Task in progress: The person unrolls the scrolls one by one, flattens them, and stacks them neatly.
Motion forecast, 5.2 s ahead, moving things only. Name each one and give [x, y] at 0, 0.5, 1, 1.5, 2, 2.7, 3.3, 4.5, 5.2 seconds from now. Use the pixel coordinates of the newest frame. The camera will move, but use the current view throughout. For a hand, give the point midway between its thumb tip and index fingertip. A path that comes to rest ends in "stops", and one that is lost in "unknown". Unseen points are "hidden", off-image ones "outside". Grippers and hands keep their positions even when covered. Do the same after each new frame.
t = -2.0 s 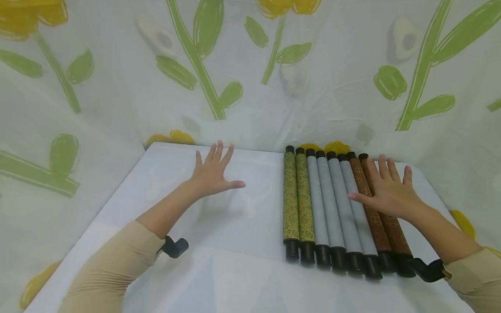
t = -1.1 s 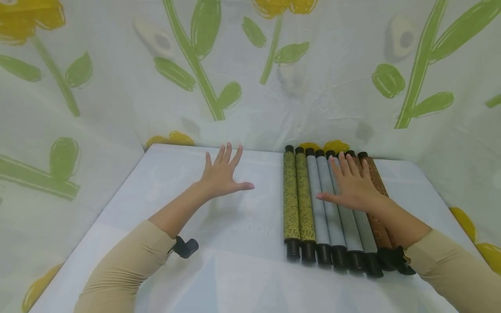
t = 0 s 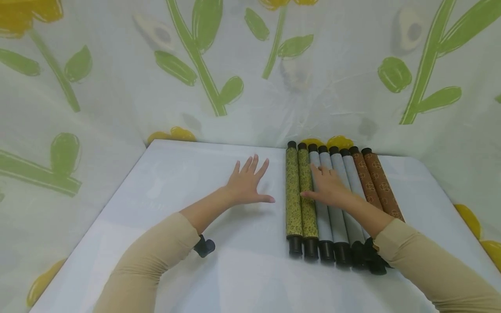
green patterned scroll: [300, 194] [300, 194] [300, 194] [300, 194] [297, 195] [290, 195] [284, 195] [256, 196] [241, 194]
right hand: [306, 178] [300, 182] [298, 184] [296, 183] [293, 186] [289, 185] [281, 187] [253, 187] [238, 185]

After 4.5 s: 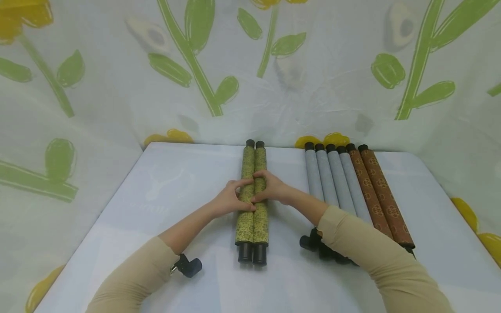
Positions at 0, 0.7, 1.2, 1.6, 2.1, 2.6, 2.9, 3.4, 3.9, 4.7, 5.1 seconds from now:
green patterned scroll: [254, 196] [238, 194] [227, 191] stops
left hand: [253, 194] [237, 192] [227, 189] [223, 188] [219, 190] [218, 192] [220, 192] [217, 193] [215, 192] [214, 193] [209, 192]
right hand: [250, 187] [235, 185] [224, 183] [221, 182] [225, 183] [228, 184] [225, 185] [229, 185] [235, 184] [238, 186] [244, 185]

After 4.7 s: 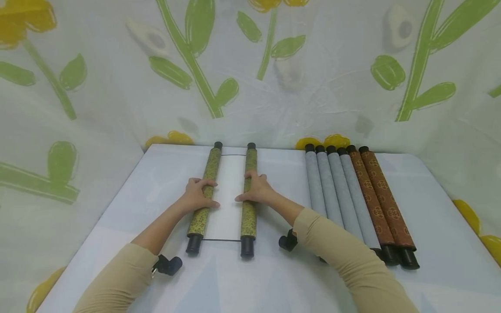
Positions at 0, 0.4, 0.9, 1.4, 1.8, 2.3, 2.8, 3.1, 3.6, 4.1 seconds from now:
left hand: [215, 195] [209, 193] [206, 192] [207, 190] [204, 191] [200, 190] [200, 192] [198, 191] [193, 190] [192, 190]
right hand: [238, 187] [244, 186] [246, 186] [244, 187] [249, 187] [253, 187] [255, 189] [257, 189] [263, 187] [264, 189]

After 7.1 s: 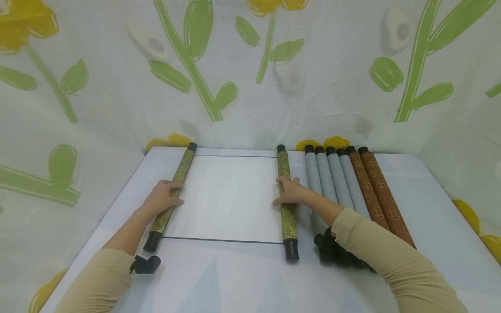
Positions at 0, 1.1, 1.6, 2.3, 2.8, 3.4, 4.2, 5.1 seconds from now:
green patterned scroll: [231, 197] [228, 197] [228, 198] [226, 197] [227, 197] [227, 197] [224, 198] [219, 196]
left hand: [180, 193] [171, 191] [174, 193] [167, 190] [161, 190] [155, 190] [147, 193] [140, 191]
right hand: [274, 191] [278, 193] [278, 193] [280, 194] [285, 194] stops

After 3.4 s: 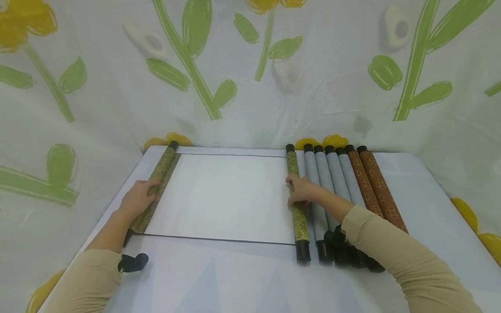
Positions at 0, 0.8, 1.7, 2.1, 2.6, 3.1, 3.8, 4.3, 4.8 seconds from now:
left hand: [153, 189] [145, 191] [138, 190] [135, 188] [136, 189] [140, 187] [156, 178] [172, 175] [197, 175]
right hand: [285, 193] [284, 192] [286, 193] [286, 195] [285, 194] [291, 186] [313, 183] [322, 188] [321, 188]

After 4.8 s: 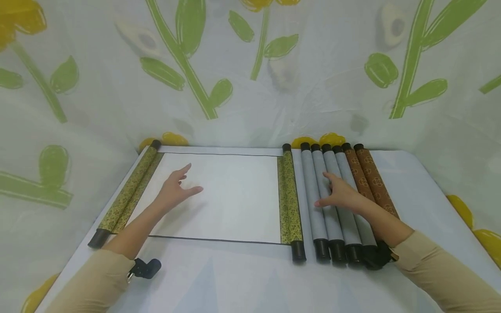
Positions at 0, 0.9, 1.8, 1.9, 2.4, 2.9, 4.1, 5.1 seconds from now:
left hand: [193, 175] [240, 172] [285, 182] [289, 184] [312, 192] [323, 196] [327, 196] [330, 187]

